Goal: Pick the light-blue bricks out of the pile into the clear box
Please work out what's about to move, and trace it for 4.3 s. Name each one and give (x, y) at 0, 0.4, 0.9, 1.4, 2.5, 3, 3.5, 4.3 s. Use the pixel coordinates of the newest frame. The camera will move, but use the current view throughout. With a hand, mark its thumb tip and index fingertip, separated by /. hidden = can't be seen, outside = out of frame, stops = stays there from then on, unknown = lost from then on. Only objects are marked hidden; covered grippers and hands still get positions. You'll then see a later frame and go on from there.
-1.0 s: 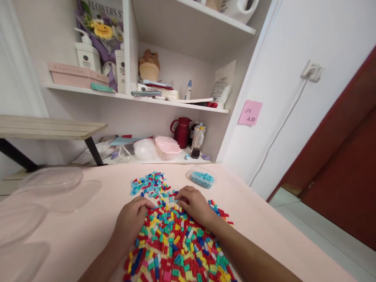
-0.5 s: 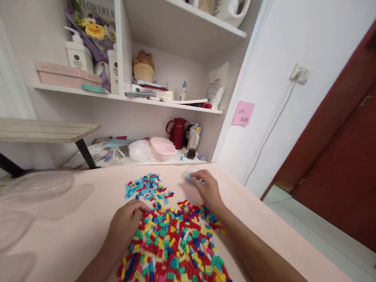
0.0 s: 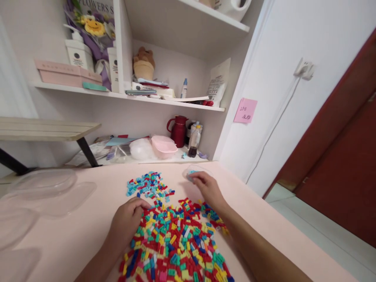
light-blue brick: hidden hidden hidden hidden (171, 201) (176, 193) (185, 181) hidden
right hand: (196, 179)/(191, 177) (173, 202)/(164, 198) (176, 201)/(170, 201) (175, 201)/(168, 199) (175, 202)/(171, 204) (180, 193)/(178, 195) (189, 182)/(186, 184) (183, 193)/(180, 194)

